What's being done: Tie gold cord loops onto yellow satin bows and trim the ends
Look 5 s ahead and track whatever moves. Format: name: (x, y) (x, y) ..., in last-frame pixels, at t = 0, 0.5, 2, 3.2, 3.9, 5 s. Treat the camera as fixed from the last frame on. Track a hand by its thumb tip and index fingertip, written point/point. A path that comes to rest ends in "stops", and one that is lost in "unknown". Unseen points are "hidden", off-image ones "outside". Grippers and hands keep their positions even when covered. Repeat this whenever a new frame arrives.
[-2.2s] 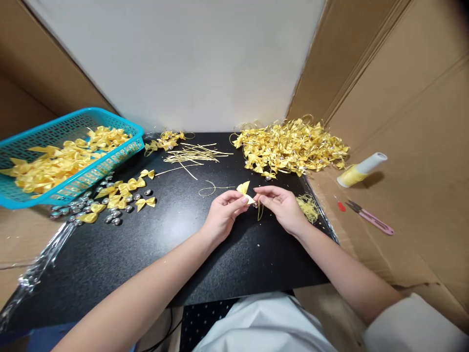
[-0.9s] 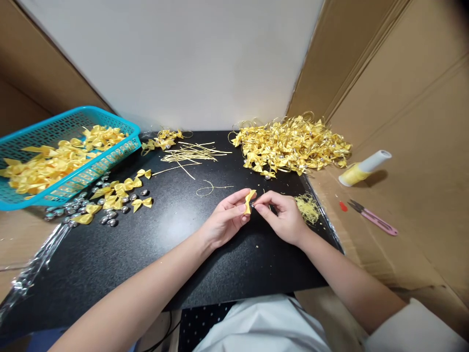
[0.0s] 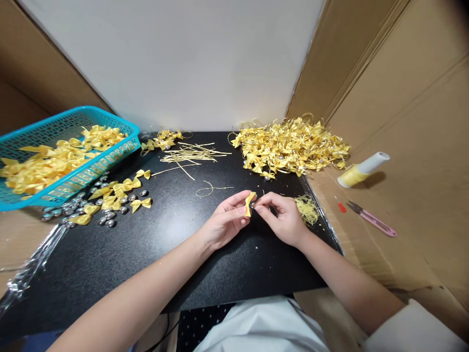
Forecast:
needle with yellow thread: (262, 197) (263, 197) (264, 197) (260, 194) (272, 194) (262, 207)
left hand: (248, 211)/(248, 194) (250, 212)/(250, 196) (249, 213)/(248, 196) (255, 211)/(253, 196) (255, 214)/(257, 200) (243, 207)/(248, 196)
right hand: (257, 207)/(256, 212) (256, 209)/(255, 213) (258, 210)/(258, 216) (261, 198)/(260, 194) (288, 185)/(284, 192) (273, 190)/(272, 190)

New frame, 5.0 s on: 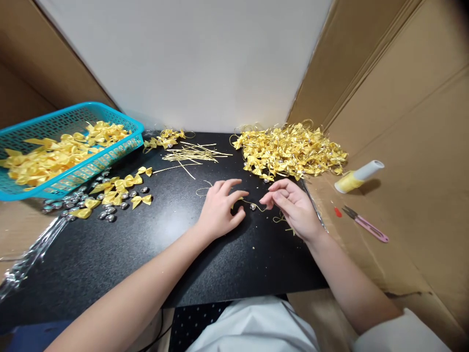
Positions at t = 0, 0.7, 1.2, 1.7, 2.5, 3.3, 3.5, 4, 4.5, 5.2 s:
yellow satin bow: hidden (238, 201) (238, 201) (238, 201) (238, 201) (238, 201) (238, 201) (238, 201) (238, 201) (255, 212)
small silver bell: (253, 206) hidden hidden (264, 204) (252, 195) (245, 209) (243, 212) (243, 212) (243, 212) (254, 215)
needle with yellow thread: (261, 208) (271, 202) (258, 198) (268, 200) (256, 202) (240, 190) (235, 187) (221, 177) (245, 178) (265, 187)
left hand: (241, 208)/(247, 197) (263, 227)/(266, 221) (281, 216)/(282, 216) (261, 200)/(260, 199) (251, 198)/(248, 193) (252, 203)/(251, 205) (235, 180)/(228, 184) (206, 150)/(198, 154) (245, 166)/(245, 168) (241, 211)/(239, 206)
right hand: (272, 192)/(271, 192) (285, 183)/(284, 182) (286, 177)/(286, 177) (272, 188)/(277, 184) (255, 207)/(263, 205) (246, 212)/(246, 202) (239, 219)/(238, 213) (273, 225)/(265, 211) (304, 215)/(294, 209) (272, 151)/(265, 151)

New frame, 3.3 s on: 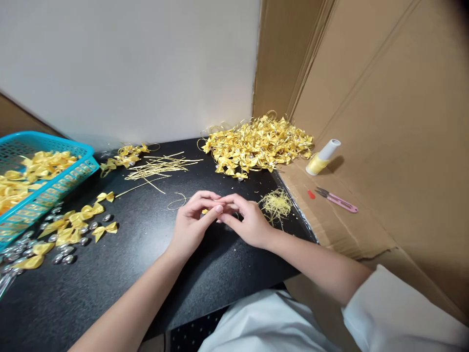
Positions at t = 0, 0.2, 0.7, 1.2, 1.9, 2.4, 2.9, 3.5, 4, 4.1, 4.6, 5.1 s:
yellow satin bow: (205, 210) (205, 210) (205, 210) (205, 210) (222, 217) (239, 211) (246, 214) (229, 207) stops
small silver bell: (217, 214) (216, 218) (216, 218) (216, 218) (223, 220) (236, 216) (242, 214) (229, 218) (225, 222) stops
needle with yellow thread: (204, 198) (197, 196) (176, 190) (198, 186) (211, 193) (228, 188) (248, 194) (237, 216) (233, 219) stops
left hand: (222, 207)/(222, 209) (194, 189)/(189, 195) (148, 166)/(142, 172) (195, 174)/(195, 176) (218, 216)/(217, 211) (231, 213)/(245, 202) (242, 208)/(243, 208) (223, 205)/(220, 203) (221, 205)/(217, 205) (222, 206)/(218, 206) (226, 209)/(219, 208) (225, 211)/(218, 213)
right hand: (217, 218)/(216, 207) (215, 225)/(213, 220) (250, 224)/(242, 211) (266, 210)/(256, 205) (205, 155)/(204, 156) (221, 147)/(223, 154) (247, 152)/(244, 161) (224, 204)/(246, 213) (230, 208)/(242, 220) (229, 210)/(239, 223) stops

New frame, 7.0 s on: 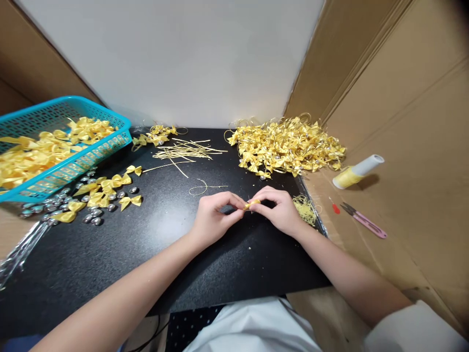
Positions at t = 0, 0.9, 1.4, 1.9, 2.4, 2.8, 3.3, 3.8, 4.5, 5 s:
yellow satin bow: (251, 203) (251, 204) (245, 204) (241, 202) (239, 205) (241, 207) (244, 208) (241, 221) (239, 237) (235, 237)
small silver bell: hidden hidden hidden (237, 203) (235, 203) hidden hidden hidden hidden (236, 242)
needle with yellow thread: hidden (249, 212) (268, 178) (254, 175) (252, 181) (255, 181) (257, 184) (239, 192) (231, 187) (232, 201)
left hand: (244, 208)/(243, 213) (245, 208)/(245, 214) (243, 206)/(240, 207) (240, 197)/(239, 193) (234, 196)/(235, 200) (242, 208)/(236, 203) (243, 210)/(236, 205) (229, 241)/(230, 246) (242, 230)/(239, 223) (187, 174)/(182, 178)
right hand: (248, 207)/(249, 209) (253, 193)/(253, 198) (321, 111)/(317, 126) (280, 135)/(286, 135) (279, 138)/(283, 136) (284, 132)/(289, 130) (293, 127)/(298, 124) (244, 146)/(247, 146) (221, 163)/(224, 165) (232, 171)/(233, 174)

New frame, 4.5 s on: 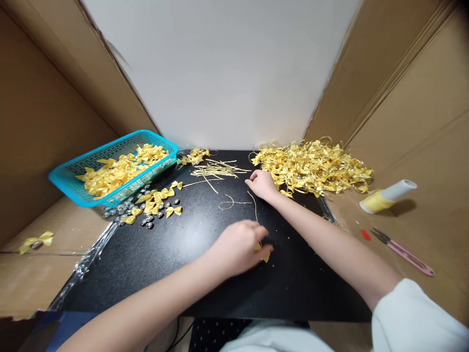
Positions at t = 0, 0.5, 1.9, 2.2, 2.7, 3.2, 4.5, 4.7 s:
short gold cord: hidden hidden (249, 202) (254, 203) (257, 212) (259, 217) (255, 224) (256, 224)
left hand: (266, 245)/(263, 238) (218, 190)/(213, 192) (240, 203)/(235, 212) (250, 208)/(252, 218) (256, 216)/(255, 218) (256, 217)/(249, 221) (256, 216)/(247, 217) (257, 216)/(250, 214)
right hand: (247, 181)/(249, 183) (258, 189)/(258, 192) (255, 205)/(260, 207) (268, 209)/(260, 211) (259, 219)/(259, 217) (261, 221)/(264, 222) (259, 220)/(271, 224) (258, 217)/(271, 221)

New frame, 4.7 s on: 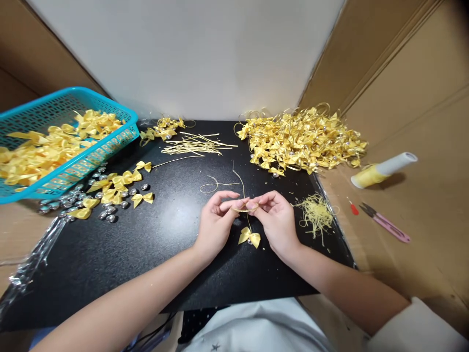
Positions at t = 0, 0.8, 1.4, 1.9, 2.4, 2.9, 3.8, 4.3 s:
short gold cord: (244, 210) (241, 212) (246, 208) (245, 208) (248, 210) (246, 211) (249, 217) (251, 220)
left hand: (245, 202)/(237, 198) (244, 202)/(235, 198) (246, 205)/(242, 199) (247, 203)/(245, 199) (249, 209)/(248, 206) (247, 204)/(245, 202) (250, 210)/(247, 205) (252, 213)/(250, 207)
right hand: (247, 203)/(261, 206) (246, 203)/(256, 206) (249, 202)/(248, 210) (248, 203)/(248, 210) (247, 207)/(250, 218) (251, 208)/(250, 220) (250, 209)/(252, 224) (250, 211)/(252, 224)

